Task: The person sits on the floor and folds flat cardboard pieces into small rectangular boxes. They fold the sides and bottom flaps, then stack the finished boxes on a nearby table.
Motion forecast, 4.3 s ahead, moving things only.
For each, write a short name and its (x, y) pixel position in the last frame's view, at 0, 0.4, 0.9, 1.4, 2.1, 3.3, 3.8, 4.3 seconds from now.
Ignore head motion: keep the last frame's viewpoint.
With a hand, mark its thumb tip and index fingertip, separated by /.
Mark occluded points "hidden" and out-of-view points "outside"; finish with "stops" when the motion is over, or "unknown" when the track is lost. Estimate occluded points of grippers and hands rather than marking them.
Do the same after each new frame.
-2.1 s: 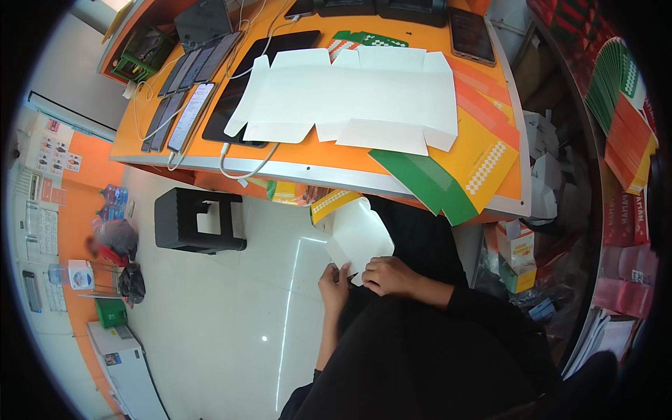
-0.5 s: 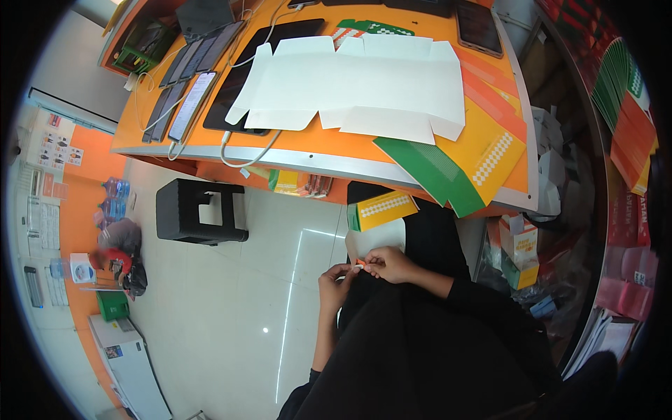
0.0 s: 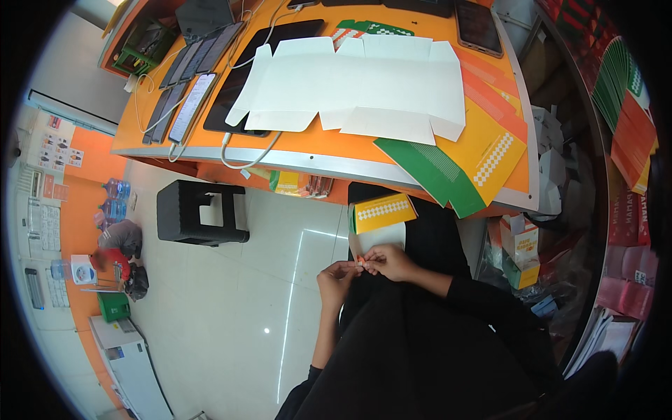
yellow, green and orange cardboard food box: (380, 226) (374, 223) (372, 221) (376, 218) (347, 230) (371, 307) hidden hidden
left hand: (356, 268)/(356, 267) (354, 267)/(354, 266) (355, 263)/(354, 262) (360, 259)/(351, 253) (329, 261)/(319, 238) (309, 303)/(328, 266) (608, 360)/(646, 239) (636, 168)/(629, 101)
right hand: (366, 264)/(364, 263) (363, 265)/(362, 262) (361, 262)/(360, 260) (354, 256)/(353, 253) (327, 201)/(327, 198) (355, 279)/(360, 265) (546, 272)/(631, 207) unknown

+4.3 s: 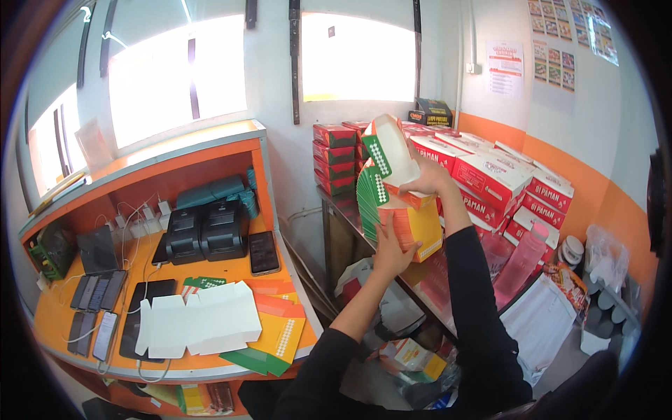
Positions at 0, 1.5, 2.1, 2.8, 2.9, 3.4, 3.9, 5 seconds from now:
yellow, green and orange cardboard food box: (393, 157) (432, 195) (396, 189) (384, 190) (384, 190) (384, 190) hidden hidden
yellow, green and orange cardboard food box: (200, 322) (200, 322) (200, 322) (200, 333) (198, 333) (198, 354) (207, 384) outside
left hand: (420, 243)/(387, 212) (421, 331)/(412, 283) (311, 357)/(281, 322) (234, 344)/(229, 338) (228, 351)/(224, 344) (241, 347)/(232, 332) (244, 401)/(234, 389) (236, 416)/(223, 418)
right hand: (404, 191)/(410, 137) (429, 205)/(459, 190) (399, 221)/(423, 190) (256, 341)/(252, 331) (252, 334)/(254, 330) (246, 337)/(237, 324) (252, 398)/(235, 394) (236, 413)/(232, 405)

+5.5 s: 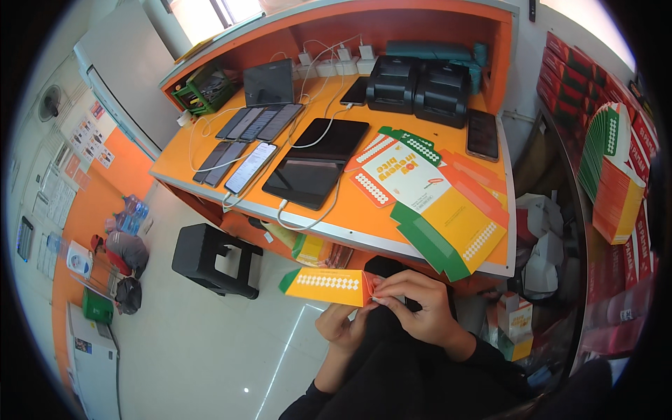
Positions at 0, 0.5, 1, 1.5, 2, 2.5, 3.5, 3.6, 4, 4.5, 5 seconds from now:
yellow, green and orange cardboard food box: (334, 288) (340, 278) (352, 281) (346, 284) (361, 279) (358, 276) (364, 282) (363, 281) (365, 284) (375, 286) (383, 298)
left hand: (373, 302)/(357, 296) (369, 293)/(359, 286) (349, 289)/(335, 281) (307, 302)/(299, 294) (328, 311)/(324, 303) (336, 314)/(331, 307) (347, 325)/(340, 316) (347, 325)/(341, 317) (350, 324)/(345, 321) (351, 320)/(343, 311) (365, 331)/(363, 328)
right hand: (382, 300)/(380, 291) (384, 290)/(385, 284) (390, 287)/(398, 278) (355, 330)/(369, 317) (347, 308)/(351, 300) (350, 306)/(352, 297) (359, 313)/(363, 292) (360, 313)/(367, 295) (357, 317)/(358, 309) (358, 315)/(355, 302) (370, 325)/(363, 309)

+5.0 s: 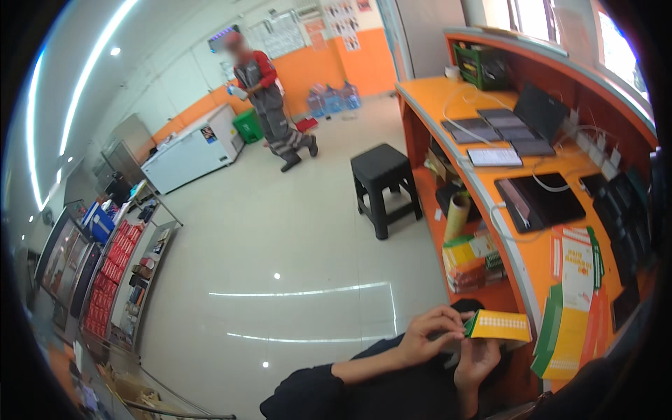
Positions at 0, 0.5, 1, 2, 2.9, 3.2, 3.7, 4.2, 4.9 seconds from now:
yellow, green and orange cardboard food box: (499, 328) (486, 322) (475, 309) (404, 326) (417, 294) (401, 305) (399, 302) (396, 300) (395, 312)
left hand: (457, 337)/(460, 333) (445, 326)/(447, 325) (440, 325)/(443, 313) (389, 285)/(381, 274) (419, 314)/(416, 312) (417, 319)/(416, 317) (414, 321)/(412, 317) (409, 323)/(406, 318) (409, 326)/(409, 317)
right hand: (464, 337)/(474, 322) (455, 326)/(464, 312) (450, 318)/(452, 308) (433, 310)/(437, 314) (436, 305)/(438, 304) (429, 314)/(429, 310) (424, 317)/(426, 312) (421, 319)/(421, 315) (417, 324)/(417, 319)

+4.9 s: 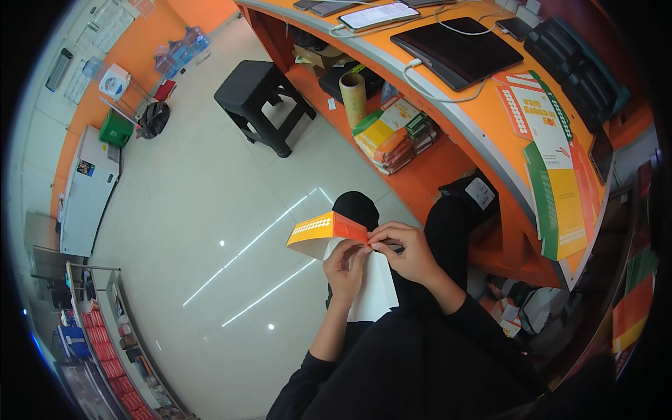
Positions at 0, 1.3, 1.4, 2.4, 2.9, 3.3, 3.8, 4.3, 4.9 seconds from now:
yellow, green and orange cardboard food box: (341, 244) (369, 243) (367, 242) (353, 228) (361, 232) (359, 226) (363, 227) (366, 232) (376, 227)
left hand: (366, 250)/(360, 240) (335, 244)/(335, 252) (334, 246)/(334, 254) (334, 246)/(325, 242) (325, 247)/(324, 243) (324, 247)/(325, 243) (326, 245)/(326, 240) (331, 243)/(331, 239) (334, 228)/(334, 223)
right hand: (375, 246)/(371, 240) (342, 268)/(345, 253) (341, 266)/(345, 256) (342, 246)/(344, 242) (342, 244)/(344, 242) (340, 242)/(340, 239) (340, 241)/(339, 235) (341, 240)/(340, 233) (350, 229)/(346, 219)

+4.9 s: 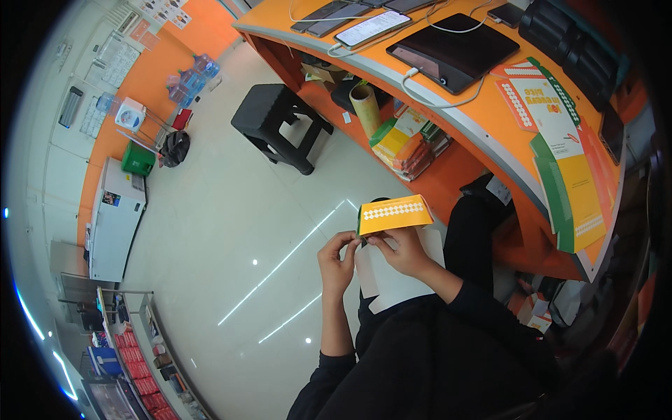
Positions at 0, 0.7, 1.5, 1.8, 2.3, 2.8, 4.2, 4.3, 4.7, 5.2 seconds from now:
yellow, green and orange cardboard food box: (397, 236) (407, 224) (376, 238) (373, 222) (388, 226) (393, 216) (397, 237) (395, 231) (386, 241) (394, 252)
left hand: (356, 241)/(356, 236) (373, 241)/(366, 234) (344, 232)/(339, 227) (362, 218)/(361, 214) (357, 270)/(330, 260) (375, 246)/(380, 241) (378, 233)/(376, 230) (371, 231)/(370, 227) (394, 241)/(389, 234) (394, 245)/(388, 242)
right hand: (372, 241)/(367, 231) (378, 237)/(372, 222) (362, 262)/(345, 242) (392, 242)/(387, 210) (433, 258)/(442, 225) (426, 256)/(434, 240) (407, 242)/(412, 229) (411, 239)/(417, 230) (418, 233)/(417, 231) (417, 223)/(418, 217)

